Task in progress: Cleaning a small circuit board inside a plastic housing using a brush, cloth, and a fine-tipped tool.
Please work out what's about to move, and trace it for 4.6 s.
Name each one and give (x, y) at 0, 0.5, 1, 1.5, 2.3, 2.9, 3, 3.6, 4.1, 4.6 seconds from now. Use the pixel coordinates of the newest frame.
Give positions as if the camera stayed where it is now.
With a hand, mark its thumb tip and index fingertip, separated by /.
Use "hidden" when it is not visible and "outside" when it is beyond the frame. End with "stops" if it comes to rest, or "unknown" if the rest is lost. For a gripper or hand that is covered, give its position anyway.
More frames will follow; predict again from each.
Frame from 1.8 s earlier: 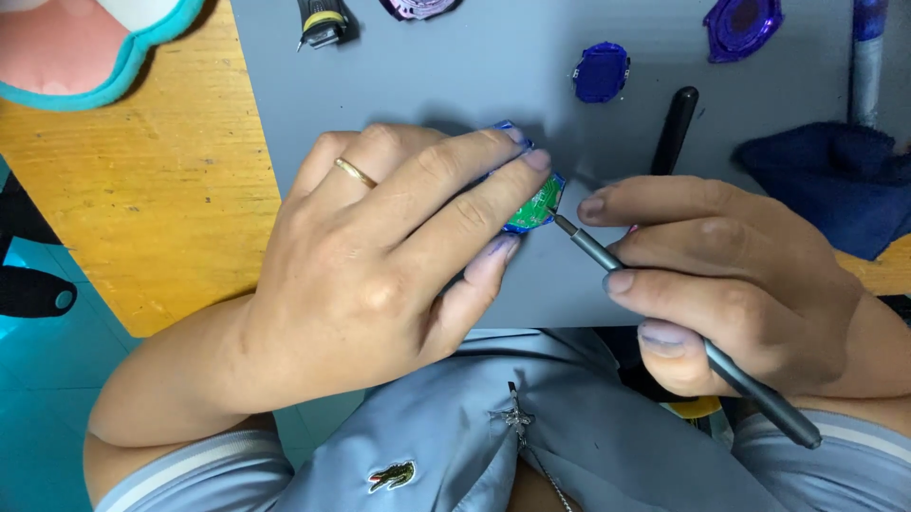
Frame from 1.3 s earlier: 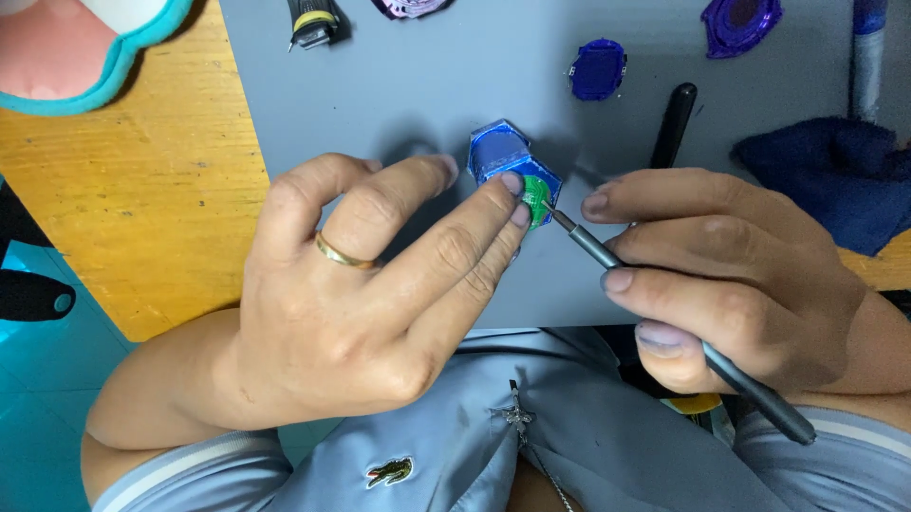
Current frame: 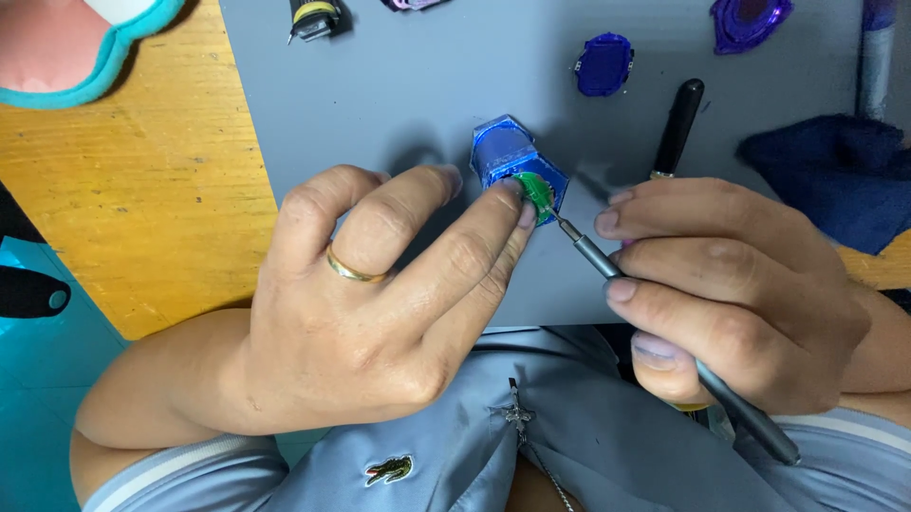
grey fine-tipped precision tool: (672, 333) (674, 332) (676, 331) (666, 333) (625, 351) (641, 357) (639, 354) (638, 350) (625, 343) (637, 355)
small green circuit board: (528, 199) (530, 196) (530, 197) (529, 199) (529, 221) stops
left hand: (500, 232)/(524, 207) (502, 233)/(533, 211) (510, 227)/(528, 214) (515, 225)/(530, 219) (509, 252)/(526, 228) (515, 256)/(531, 231) (515, 254)/(532, 231) (516, 243)/(527, 230) (514, 253)/(527, 234) (517, 246)/(530, 231)
right hand: (656, 333)/(627, 291) (650, 332)/(626, 294) (641, 328)/(625, 291) (621, 322)/(619, 291) (609, 360)/(593, 307) (629, 356)/(609, 310) (625, 353)/(607, 307) (621, 342)/(608, 309) (615, 358)/(595, 299) (622, 352)/(605, 309)

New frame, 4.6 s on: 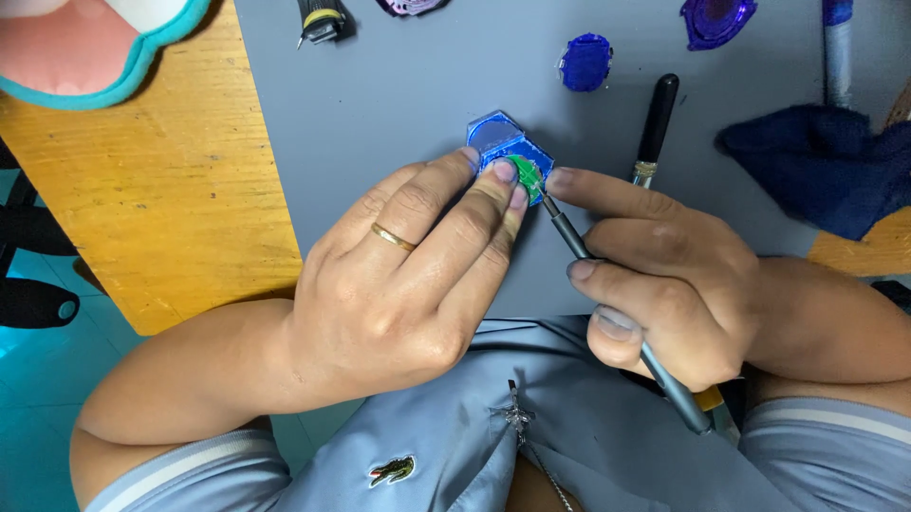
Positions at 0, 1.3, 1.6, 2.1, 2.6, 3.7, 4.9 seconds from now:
grey fine-tipped precision tool: (621, 307) (633, 297) (634, 302) (612, 302) (602, 315) (622, 311) (673, 298)
left hand: (508, 206)/(519, 194) (501, 203)/(524, 179) (509, 199)/(521, 178) (513, 200)/(521, 194) (520, 215)/(519, 206) (510, 212)/(515, 210) (507, 219)/(513, 222)
right hand: (607, 305)/(591, 269) (612, 277)/(600, 257) (613, 277)/(601, 259) (603, 290)/(585, 264) (592, 314)/(578, 267) (611, 310)/(588, 266) (665, 307)/(645, 272)

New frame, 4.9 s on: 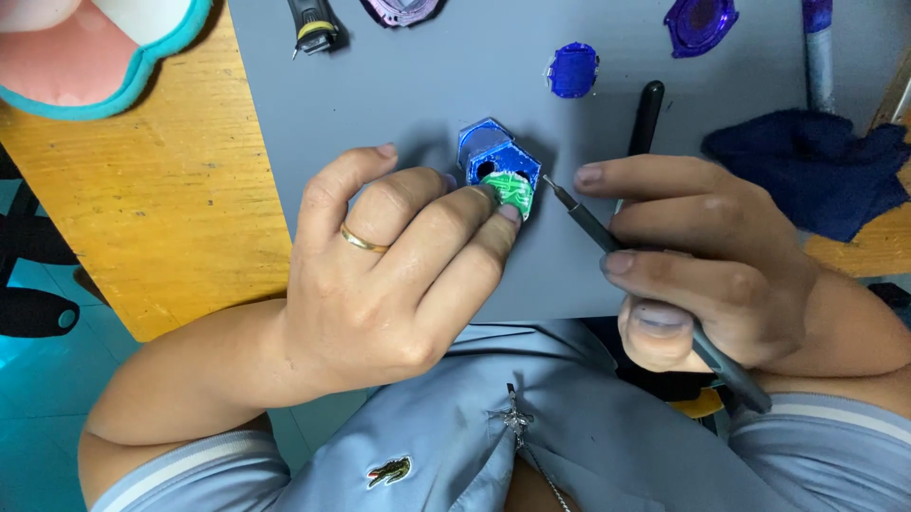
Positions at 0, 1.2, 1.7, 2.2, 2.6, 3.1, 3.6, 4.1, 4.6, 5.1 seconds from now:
grey fine-tipped precision tool: (655, 292) (637, 260) (620, 282) (613, 279) (609, 281) (600, 283) (599, 292) (577, 300) (589, 298) (585, 292)
small green circuit board: (507, 195) (506, 156) (509, 160) (507, 161) (504, 162) (503, 168) stops
left hand: (493, 216)/(500, 220) (498, 244)/(518, 192) (498, 243)/(507, 195) (502, 250)/(505, 197) (484, 227)/(503, 194) (474, 240)/(501, 197) (474, 237)/(501, 200) (488, 240)/(499, 206) (489, 234)/(505, 209) (483, 235)/(504, 203)
right hand: (648, 301)/(628, 267) (634, 292)/(597, 231) (591, 281)/(575, 244) (581, 281)/(570, 241) (580, 257)/(575, 236) (574, 260)/(569, 238) (573, 271)/(571, 240) (559, 289)/(558, 257) (569, 284)/(567, 253) (566, 273)/(564, 243)

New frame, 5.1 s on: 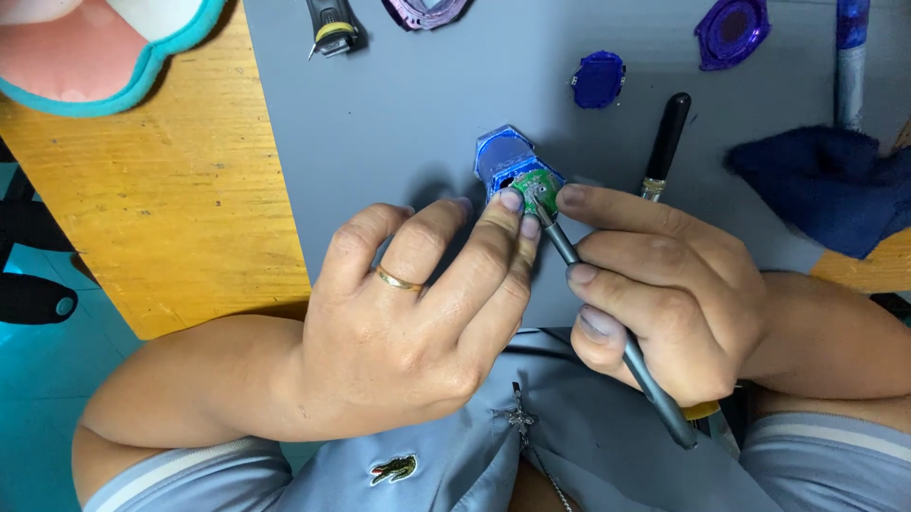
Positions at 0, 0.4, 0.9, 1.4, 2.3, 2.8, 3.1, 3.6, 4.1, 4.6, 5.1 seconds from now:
grey fine-tipped precision tool: (612, 321) (614, 319) (608, 317) (626, 325) (628, 333) (629, 333) (626, 331) (611, 331) (600, 338) (632, 410) (633, 369)
small green circuit board: (534, 193) (532, 195) (535, 195) (542, 199) (543, 198) (541, 199) (539, 199) (539, 199) (545, 203) (560, 237) (553, 221)
left hand: (510, 262)/(531, 226) (508, 270)/(528, 227) (506, 271)/(525, 226) (512, 281)/(536, 231) (513, 272)/(538, 227) (515, 267)/(534, 229) (514, 262)/(534, 228) (517, 259)/(527, 234) (525, 270)/(528, 242) (542, 332)/(548, 274) (543, 323)/(543, 259)
right hand: (593, 301)/(591, 267) (589, 304)/(591, 265) (581, 306)/(581, 263) (601, 309)/(591, 270) (602, 319)/(596, 273) (606, 321)/(598, 274) (602, 320)/(597, 274) (586, 320)/(588, 277) (575, 339)/(576, 282) (611, 405)/(595, 330) (606, 352)/(599, 301)

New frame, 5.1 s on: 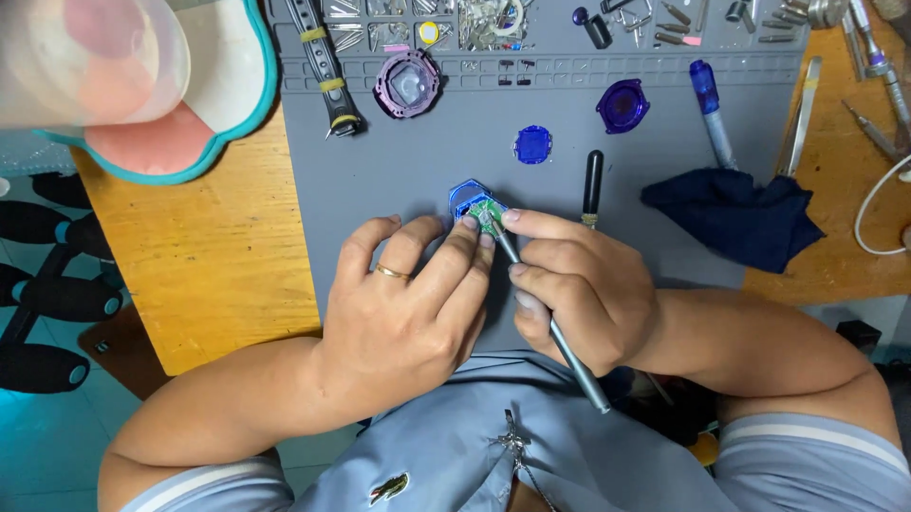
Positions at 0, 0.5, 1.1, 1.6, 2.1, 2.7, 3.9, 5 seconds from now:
grey fine-tipped precision tool: (549, 313) (549, 307) (544, 297) (539, 294) (537, 294) (533, 298) (544, 297) (531, 294)
left hand: (485, 283)/(484, 244) (477, 279)/(478, 239) (464, 269)/(475, 239) (459, 266)/(474, 236) (454, 260)/(473, 236) (459, 265)/(475, 240) (462, 262)/(477, 239) (460, 249)/(470, 240)
right hand: (528, 300)/(524, 271) (529, 294)/(524, 266) (523, 289)/(521, 264) (518, 282)/(518, 260) (519, 287)/(520, 261) (510, 295)/(515, 265) (528, 287)/(525, 264) (510, 289)/(515, 260)

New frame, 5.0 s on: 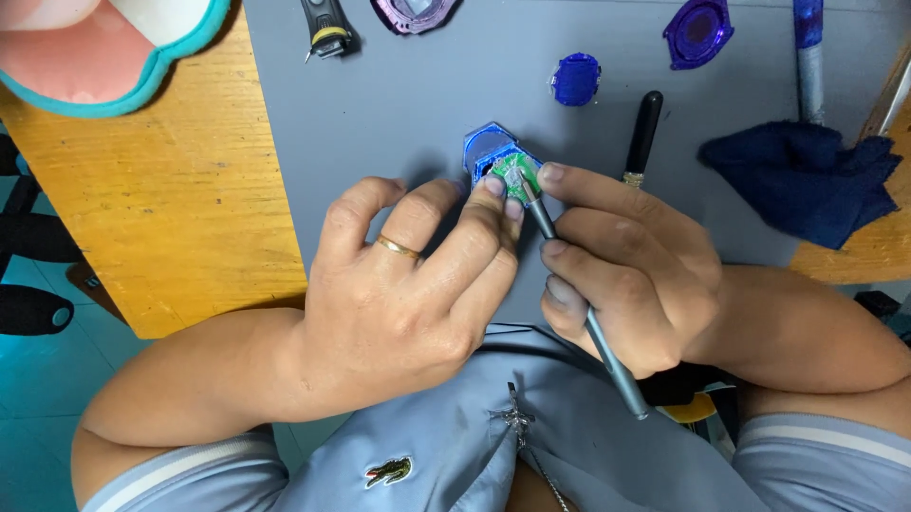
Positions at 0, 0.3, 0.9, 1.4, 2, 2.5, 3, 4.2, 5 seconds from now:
grey fine-tipped precision tool: (582, 296) (609, 287) (710, 212) (674, 254) (664, 280) (675, 265) (660, 285) (629, 276) (620, 283)
small green circuit board: (514, 178) (526, 180) (524, 162) (507, 163) stops
left hand: (492, 234)/(502, 216) (502, 245)/(515, 214) (490, 216)/(497, 159) (496, 174)/(503, 110) (497, 161)/(502, 127) stops
right hand: (556, 289)/(561, 246) (599, 262)/(611, 247) (619, 199)/(644, 174) (597, 256)/(606, 214) (580, 272)/(591, 233) (587, 253)/(595, 227) (583, 267)/(586, 228) (570, 259)/(570, 223) (559, 263)/(564, 226)

